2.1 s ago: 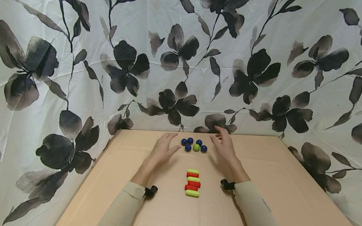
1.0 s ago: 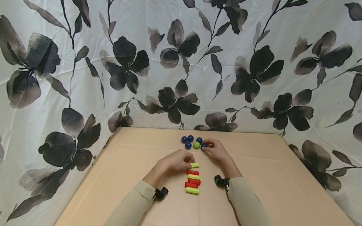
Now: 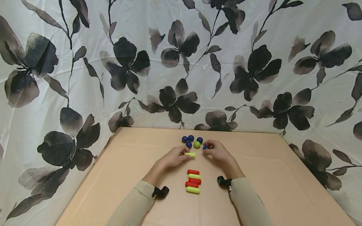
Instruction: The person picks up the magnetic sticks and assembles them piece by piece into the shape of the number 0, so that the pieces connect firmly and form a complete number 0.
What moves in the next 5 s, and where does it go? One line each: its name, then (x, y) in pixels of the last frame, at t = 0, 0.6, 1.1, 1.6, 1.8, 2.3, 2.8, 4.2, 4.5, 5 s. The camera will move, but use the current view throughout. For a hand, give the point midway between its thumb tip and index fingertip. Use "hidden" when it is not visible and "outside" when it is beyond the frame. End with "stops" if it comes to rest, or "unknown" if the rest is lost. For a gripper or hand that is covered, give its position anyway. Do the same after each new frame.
yellow-green magnetic stick: (191, 154) (189, 150) (191, 151) (193, 152) (194, 152) (198, 149) (198, 149) (195, 149) stops
left hand: (190, 157) (188, 152) (190, 152) (192, 154) (192, 153) (190, 143) (188, 149) stops
right hand: (202, 149) (200, 150) (197, 154) (195, 154) (195, 155) (199, 152) (199, 152) (196, 150) stops

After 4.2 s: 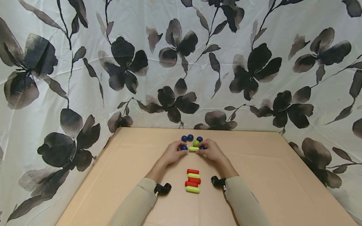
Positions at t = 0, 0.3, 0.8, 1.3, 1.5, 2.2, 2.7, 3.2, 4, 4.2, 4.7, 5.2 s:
red magnetic stick: (193, 171) (193, 171) (193, 171) (193, 171) (193, 171) (193, 171) (193, 168) (196, 160) (203, 155) stops
right hand: (196, 150) (196, 150) (195, 151) (195, 150) (196, 148) (192, 167) (192, 170) (193, 163) (199, 159) (199, 158) (201, 156) (200, 148)

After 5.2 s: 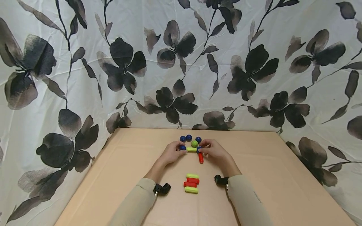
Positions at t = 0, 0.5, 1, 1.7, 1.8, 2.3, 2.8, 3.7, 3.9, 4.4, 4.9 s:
yellow-green magnetic stick: (193, 176) (193, 176) (193, 176) (193, 176) (194, 176) (192, 170) (191, 154) hidden hidden hidden (183, 157)
left hand: (185, 148) (185, 148) (181, 145) (193, 173) (193, 174) (191, 172) (190, 155) (187, 155) (188, 156) (186, 157) (182, 151)

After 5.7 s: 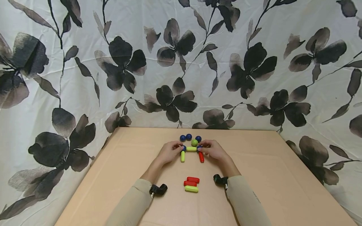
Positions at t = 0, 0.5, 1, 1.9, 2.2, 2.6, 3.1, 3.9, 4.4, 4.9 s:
green magnetic ball: (195, 143) (195, 143) (195, 143) (195, 139) (198, 138) (201, 152) (203, 160) stops
right hand: (197, 148) (200, 142) (194, 139) (191, 140) (194, 138) (197, 152) (198, 162) (199, 163) (198, 163) (198, 152)

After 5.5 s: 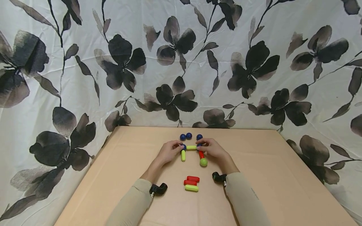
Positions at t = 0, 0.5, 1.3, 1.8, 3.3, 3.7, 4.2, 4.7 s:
blue magnetic ball: (183, 137) (183, 137) (182, 137) (179, 137) (181, 163) stops
left hand: (182, 146) (181, 144) (184, 135) (179, 136) (184, 163) (184, 165) (184, 164) (183, 146)

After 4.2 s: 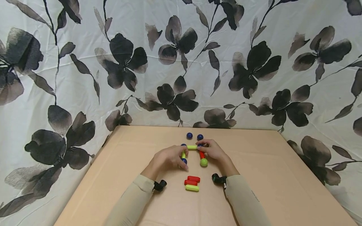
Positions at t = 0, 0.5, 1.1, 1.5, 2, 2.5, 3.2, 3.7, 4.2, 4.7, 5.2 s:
red magnetic stick: (193, 179) (193, 179) (193, 179) (193, 179) (193, 179) (194, 175) (200, 164) (203, 157) (207, 155) (208, 167) (209, 171)
left hand: (186, 163) (185, 145) stops
right hand: (195, 147) (195, 147) (197, 146) (196, 146) (193, 170) (191, 176) (191, 165) (197, 159) (202, 155) (202, 169) (202, 172)

